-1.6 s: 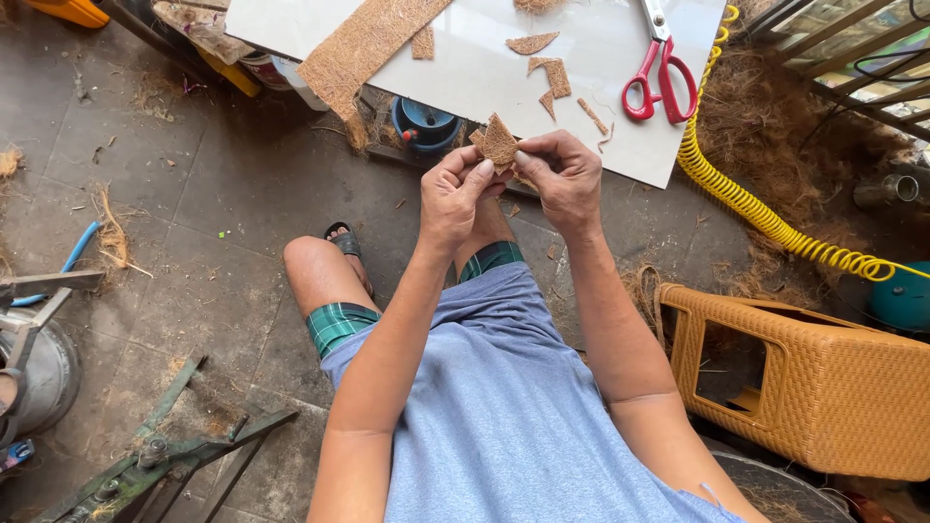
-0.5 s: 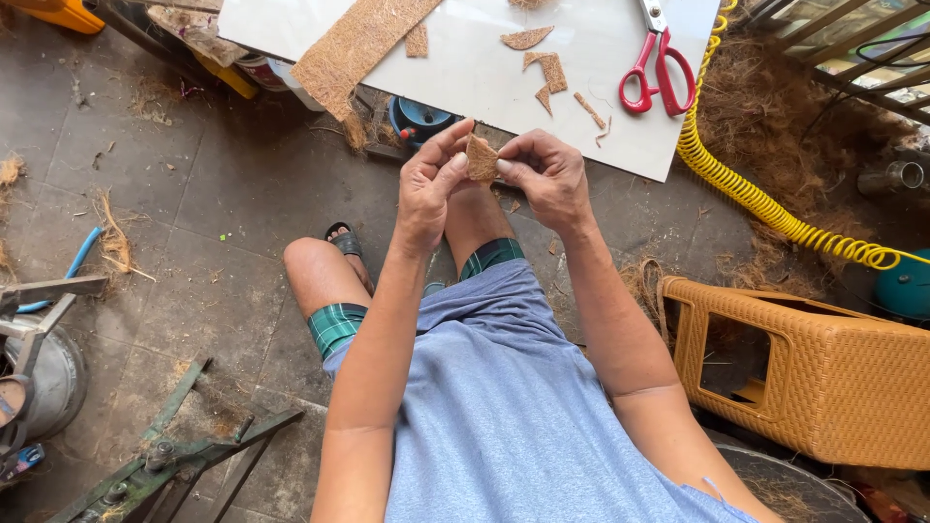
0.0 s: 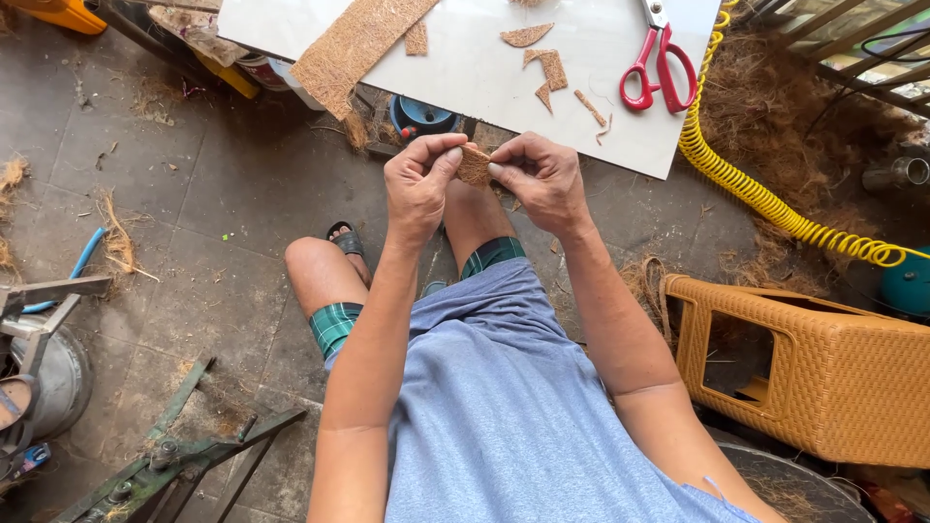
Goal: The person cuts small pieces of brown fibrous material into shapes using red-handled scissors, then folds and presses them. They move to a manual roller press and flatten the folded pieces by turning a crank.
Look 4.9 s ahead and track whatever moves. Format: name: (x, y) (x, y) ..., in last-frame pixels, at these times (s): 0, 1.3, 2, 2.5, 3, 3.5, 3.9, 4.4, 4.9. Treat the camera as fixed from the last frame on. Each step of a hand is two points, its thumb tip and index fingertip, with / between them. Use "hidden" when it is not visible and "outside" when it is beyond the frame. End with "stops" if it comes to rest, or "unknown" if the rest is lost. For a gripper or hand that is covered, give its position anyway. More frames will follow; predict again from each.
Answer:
red-handled scissors: (658, 32) (663, 30) (673, 51) (544, 185) (517, 196) (525, 196) (534, 200) (541, 203) (554, 179)
fan-shaped brown fiber piece: (472, 164) (458, 137) (463, 127) (470, 125) (470, 136) (476, 136) (484, 147) (489, 153) (508, 124)
fan-shaped brown fiber piece: (474, 164) (460, 138) (465, 129) (472, 127) (471, 137) (478, 137) (485, 148) (491, 154) (509, 126)
left hand: (458, 147)/(462, 135) (460, 143)/(447, 139) (466, 132)/(463, 122) (475, 127)/(463, 110) (473, 137)/(464, 117) (477, 139)/(467, 120) (493, 150)/(485, 128) (493, 163)/(489, 140) (508, 137)/(507, 116)
right hand: (484, 168)/(490, 160) (657, 95)/(671, 74) (693, 100)/(670, 103) (547, 242)/(550, 215) (524, 248)/(520, 224) (528, 249)/(530, 222) (541, 254)/(545, 230) (548, 258)/(551, 234) (558, 234)/(561, 216)

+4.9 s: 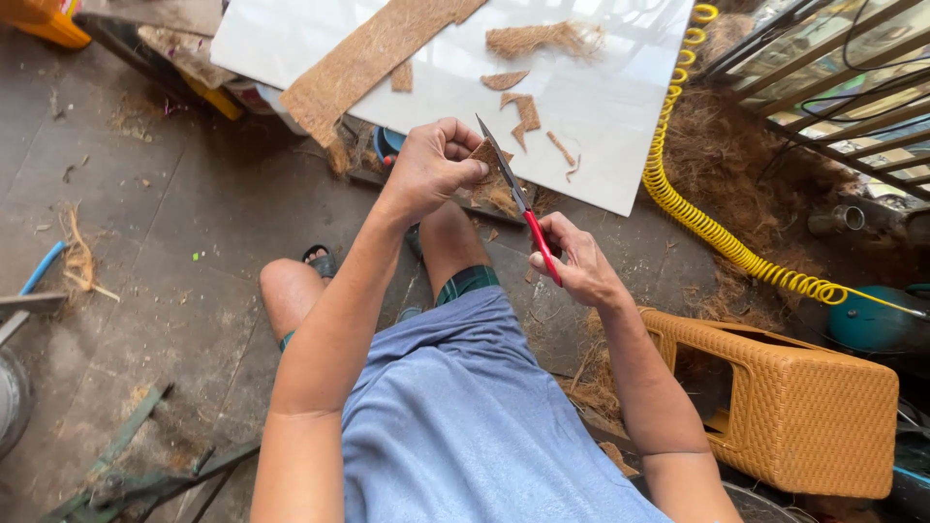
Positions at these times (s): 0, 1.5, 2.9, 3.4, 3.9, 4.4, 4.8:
red-handled scissors: (526, 211) (566, 176) (531, 190) (534, 188) (537, 183) (543, 172) (542, 169)
fan-shaped brown fiber piece: (484, 158) (535, 126) (505, 105) (508, 104) (509, 103) stops
fan-shaped brown fiber piece: (485, 160) (536, 128) (506, 107) (509, 105) stops
left hand: (484, 170)/(484, 151) (537, 133)/(536, 115) (513, 106)/(494, 99) (514, 104)/(493, 98) (515, 104)/(495, 99) (521, 109)/(505, 94) (523, 111)/(507, 95)
right hand: (529, 262)/(532, 245) (559, 227)/(560, 218) (522, 241)/(525, 226) (523, 237)/(528, 222) (526, 233)/(533, 221) (537, 223)/(538, 211) (535, 219)/(537, 210)

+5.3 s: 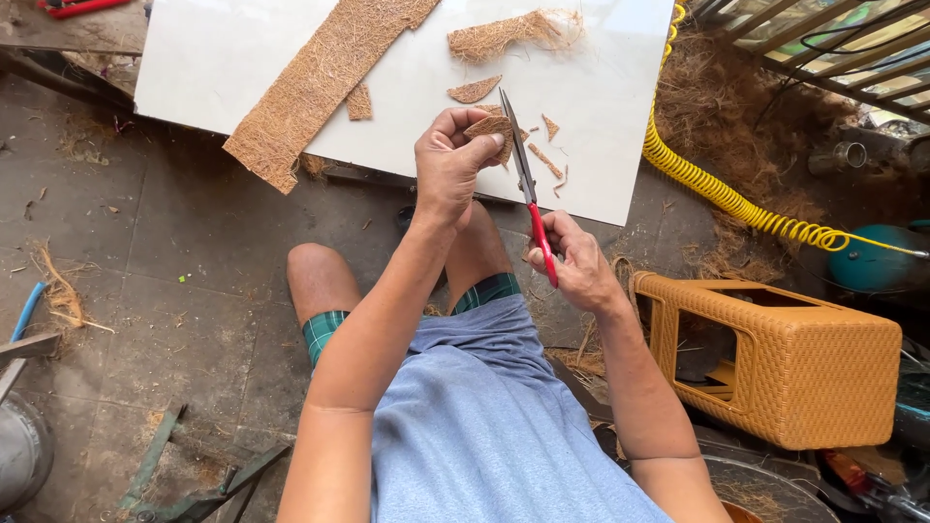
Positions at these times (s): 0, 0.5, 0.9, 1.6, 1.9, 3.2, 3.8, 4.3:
red-handled scissors: (532, 202) (564, 175) (589, 129) stops
fan-shaped brown fiber piece: (491, 132) (468, 136) (469, 168) (473, 210) (479, 213) (479, 237) (480, 234) (445, 191)
fan-shaped brown fiber piece: (493, 134) (470, 138) (470, 170) (473, 213) (481, 216) (481, 240) (482, 237) (535, 202)
left hand: (503, 138)/(488, 117) (470, 146)/(458, 135) (468, 175)/(462, 177) (474, 213)/(468, 182) (478, 215)/(469, 198) (479, 259)/(480, 252) (481, 256)/(483, 251) (419, 204)/(424, 197)
right hand: (528, 255)/(531, 238) (558, 229)/(567, 213) (590, 179)/(605, 156) (477, 230)/(470, 218) (480, 231)/(485, 220) (479, 264)/(487, 255) (493, 252)/(489, 255) (568, 204)/(559, 203)

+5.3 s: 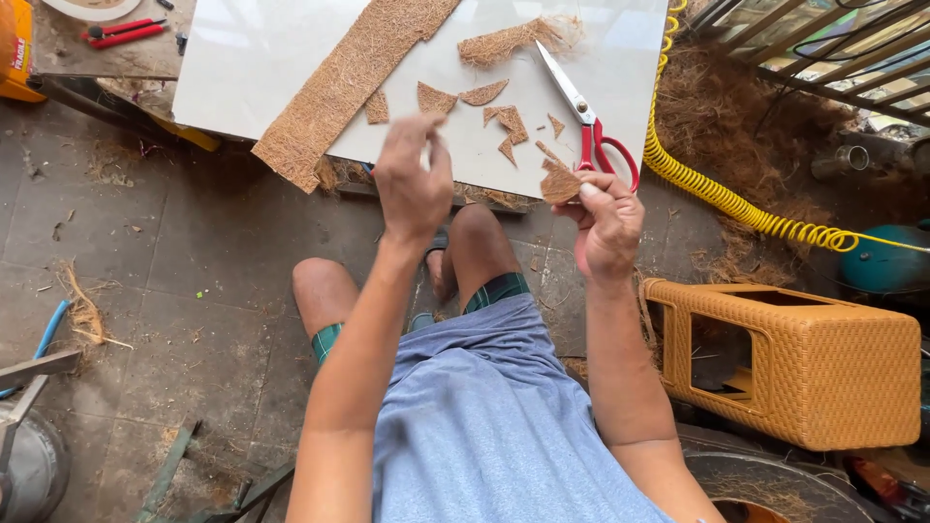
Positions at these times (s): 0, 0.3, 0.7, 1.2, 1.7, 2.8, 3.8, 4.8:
fan-shaped brown fiber piece: (559, 183) (489, 190) (437, 184) (440, 191) (447, 193) (452, 180) (476, 165) (482, 174)
rectangular fiber scrap: (514, 125) (514, 125) (514, 125) (514, 125) (496, 120) (507, 128) stops
left hand: (432, 137)/(444, 119) (480, 194)/(479, 183) (429, 184)/(426, 171) (438, 195)/(422, 171) (438, 194)/(426, 169) (443, 178)/(441, 164) (469, 165)/(466, 148) (473, 172)/(470, 157)
right hand: (585, 189)/(574, 180) (521, 188)/(513, 188) (520, 107)/(519, 100) (517, 104)/(510, 89) (492, 112)/(497, 109) (541, 70)/(537, 71) (492, 148)/(490, 144) (497, 158)/(494, 148)

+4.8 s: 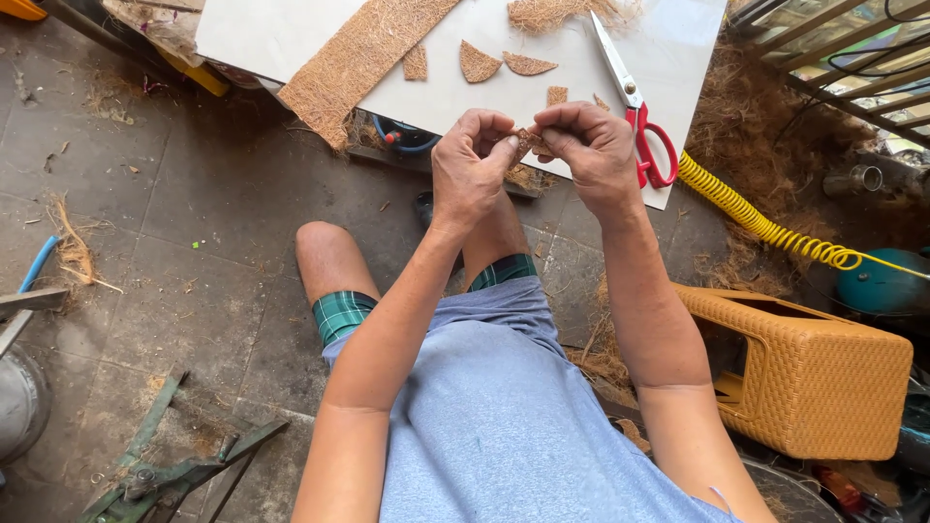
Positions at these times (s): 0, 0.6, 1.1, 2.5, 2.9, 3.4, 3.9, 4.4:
fan-shaped brown fiber piece: (522, 144) (514, 135) (520, 137) (509, 89) (511, 97) (516, 113) stops
small triangular fiber scrap: hidden hidden hidden hidden (568, 130) (541, 81) (520, 100) (525, 100)
left hand: (512, 141)/(512, 124) (510, 127)/(492, 98) (517, 134)/(505, 101) (501, 86)/(500, 53) (503, 92)/(507, 61) (511, 105)/(518, 68) (507, 106)/(512, 60) (503, 105)/(511, 62)
right hand: (539, 129)/(538, 118) (572, 111)/(563, 97) (537, 134)/(528, 116) (565, 106)/(568, 104) (582, 94)/(570, 99) (541, 79)/(539, 81) (525, 99)/(516, 97) (535, 96)/(526, 92)

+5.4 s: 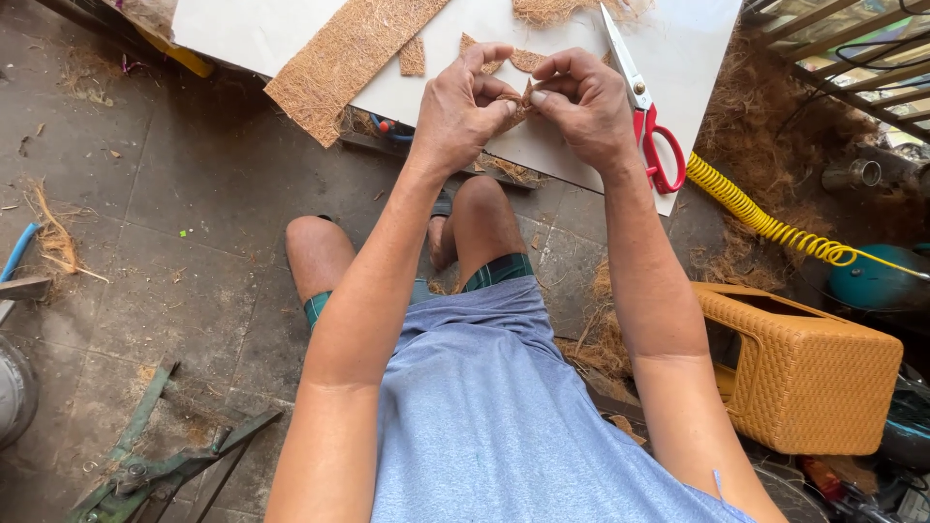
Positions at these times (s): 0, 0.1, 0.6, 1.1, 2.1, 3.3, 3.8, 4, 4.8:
fan-shaped brown fiber piece: (513, 115) (513, 114) (516, 112) (516, 108) (516, 106) (510, 102) (510, 102) (511, 100) (500, 96)
left hand: (512, 108)/(514, 55) (513, 108)/(512, 52) (510, 107)/(509, 48) (512, 101)/(507, 45) (509, 100)/(505, 54) (504, 98)/(498, 50) (507, 100)/(503, 57) (507, 101)/(503, 56) (497, 109)/(487, 90)
right hand: (531, 97)/(536, 80) (535, 98)/(536, 85) (531, 96)/(530, 90) (534, 96)/(530, 96) (534, 95)/(523, 98) (523, 102)/(530, 107) (523, 96)/(530, 104) (523, 99)/(523, 99) (540, 88)/(522, 90)

